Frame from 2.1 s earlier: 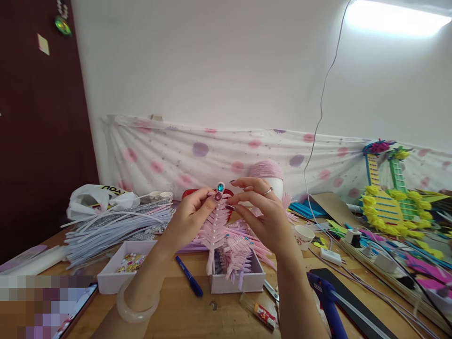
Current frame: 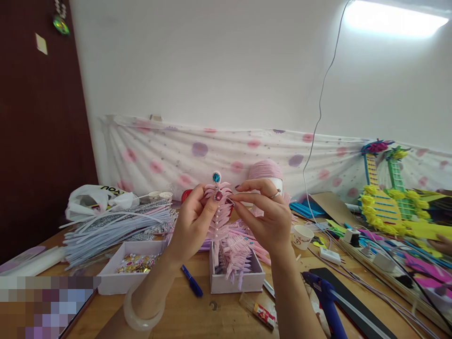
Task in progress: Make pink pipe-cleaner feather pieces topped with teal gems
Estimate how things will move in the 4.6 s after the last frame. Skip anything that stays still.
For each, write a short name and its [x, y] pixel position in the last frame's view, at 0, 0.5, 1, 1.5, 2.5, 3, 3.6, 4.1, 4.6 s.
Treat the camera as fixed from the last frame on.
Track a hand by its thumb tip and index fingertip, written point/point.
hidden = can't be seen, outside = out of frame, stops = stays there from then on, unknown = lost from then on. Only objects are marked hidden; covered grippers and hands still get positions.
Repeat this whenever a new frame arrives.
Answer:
left hand: [222, 194]/[220, 200] [224, 195]/[220, 202] [226, 195]/[229, 196] [221, 192]/[223, 198] [219, 192]/[215, 198] [221, 195]/[219, 199] [223, 197]/[227, 193] [220, 196]/[220, 196] [218, 196]/[222, 189]
right hand: [236, 199]/[229, 200] [234, 205]/[224, 207] [238, 208]/[224, 209] [233, 206]/[227, 206] [235, 198]/[229, 200] [238, 205]/[227, 210] [232, 208]/[228, 210] [236, 199]/[231, 203] [236, 205]/[227, 206]

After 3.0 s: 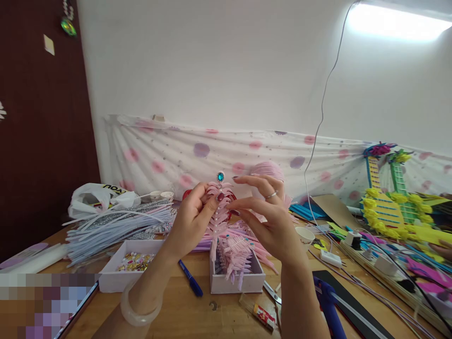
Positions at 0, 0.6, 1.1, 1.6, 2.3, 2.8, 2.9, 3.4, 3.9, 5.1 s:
pink pipe-cleaner feather with teal gem: [218, 211] [219, 213] [219, 207] [217, 207] [219, 207] [223, 207] [223, 206] [223, 205] [220, 197] [222, 200]
left hand: [223, 195]/[220, 200] [225, 197]/[229, 193] [223, 196]/[222, 196] [220, 196]/[224, 189] [217, 194]/[217, 185] [224, 200]/[222, 185] [224, 201]/[222, 185] [224, 200]/[221, 184] [219, 193]/[212, 180] [224, 195]/[218, 182]
right hand: [240, 206]/[228, 210] [233, 208]/[230, 210] [237, 199]/[233, 203] [238, 205]/[229, 206] [233, 204]/[231, 208] [234, 204]/[232, 207] [237, 204]/[235, 206] [235, 203]/[232, 206] [235, 197]/[233, 200] [234, 205]/[233, 208]

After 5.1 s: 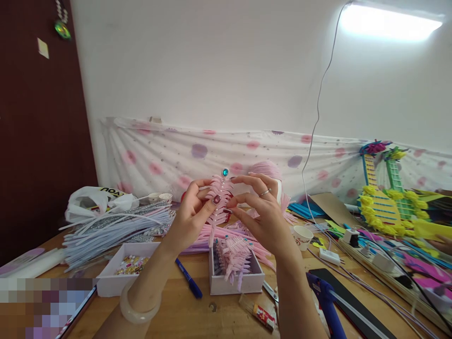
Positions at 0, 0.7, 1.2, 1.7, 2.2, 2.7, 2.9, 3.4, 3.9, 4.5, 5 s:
pink pipe-cleaner feather with teal gem: [218, 202] [216, 199] [215, 203] [215, 197] [211, 193] [212, 195] [212, 194] [213, 190] [207, 186] [221, 189] [225, 192]
left hand: [221, 196]/[214, 183] [218, 196]/[217, 189] [218, 197]/[220, 184] [213, 193]/[212, 182] [211, 194]/[205, 181] [213, 195]/[209, 180] [212, 193]/[209, 181] [214, 195]/[212, 181] [212, 191]/[206, 179] [220, 196]/[219, 187] [223, 197]/[223, 188]
right hand: [231, 205]/[230, 209] [234, 201]/[231, 204] [233, 207]/[223, 211] [228, 209]/[226, 211] [231, 203]/[230, 209] [228, 212]/[225, 217] [225, 212]/[223, 216] [229, 204]/[226, 208] [228, 201]/[225, 206] [230, 199]/[227, 200] [228, 199]/[230, 206]

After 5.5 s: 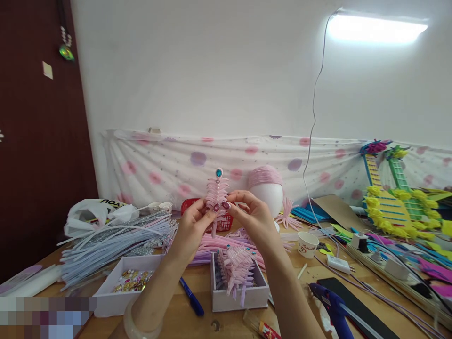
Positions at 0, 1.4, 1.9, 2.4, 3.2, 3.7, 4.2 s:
pink pipe-cleaner feather with teal gem: [217, 199] [210, 199] [204, 210] stops
pink pipe-cleaner feather with teal gem: hidden [242, 263] [242, 263] [242, 263] [247, 222] [251, 217] [251, 212]
left hand: [222, 207]/[222, 205] [221, 195]/[218, 194] [236, 240]/[233, 241] [244, 247]/[241, 241] [239, 218]/[237, 221] [246, 230]/[247, 226] [243, 216]/[242, 216]
right hand: [224, 204]/[224, 203] [260, 215]/[263, 224] [260, 222]/[271, 233] [256, 228]/[263, 236] [245, 223]/[245, 222] [247, 207]/[245, 209] [250, 201]/[247, 202]

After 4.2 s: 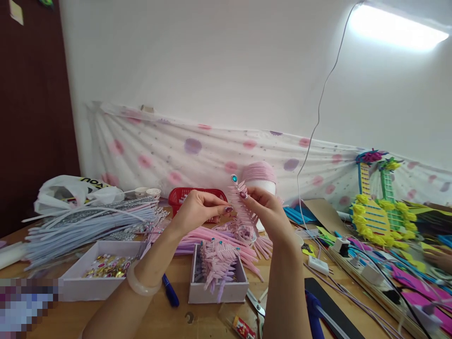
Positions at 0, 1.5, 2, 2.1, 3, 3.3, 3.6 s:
pink pipe-cleaner feather with teal gem: [241, 206] [244, 198] [248, 196] [247, 197] [247, 188] stops
left hand: [232, 209]/[230, 209] [228, 193]/[225, 197] [215, 191]/[202, 196] [211, 191]/[207, 196] [245, 211]/[239, 208] [242, 210]/[235, 212] [241, 216]/[235, 221]
right hand: [241, 194]/[238, 195] [242, 183]/[241, 186] [246, 182]/[245, 185] [245, 182]/[245, 185] [253, 180]/[255, 181] stops

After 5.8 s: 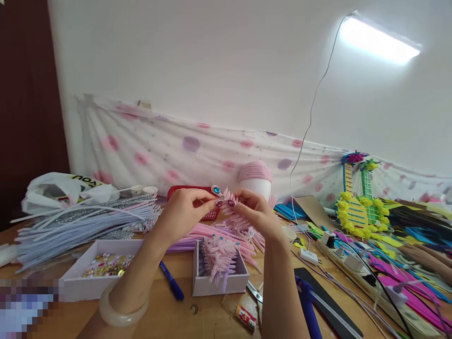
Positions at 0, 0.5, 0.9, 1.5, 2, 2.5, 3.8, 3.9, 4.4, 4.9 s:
pink pipe-cleaner feather with teal gem: [232, 211] [231, 218] [230, 224] [229, 234] [228, 237] [232, 237] [244, 235] stops
left hand: [217, 201]/[220, 202] [223, 202]/[216, 206] [218, 214]/[215, 212] [216, 229]/[217, 223] [219, 210]/[220, 211] [221, 207]/[221, 208] [231, 218]/[231, 214] [230, 219]/[229, 216] [227, 233]/[224, 230] [226, 221]/[222, 221]
right hand: [231, 203]/[228, 201] [222, 199]/[222, 206] [223, 205]/[225, 213] [223, 216]/[227, 219] [227, 214]/[226, 215] [231, 216]/[230, 213] [241, 215]/[239, 213] [240, 216]/[238, 214] [238, 221]/[236, 221] [240, 216]/[237, 215]

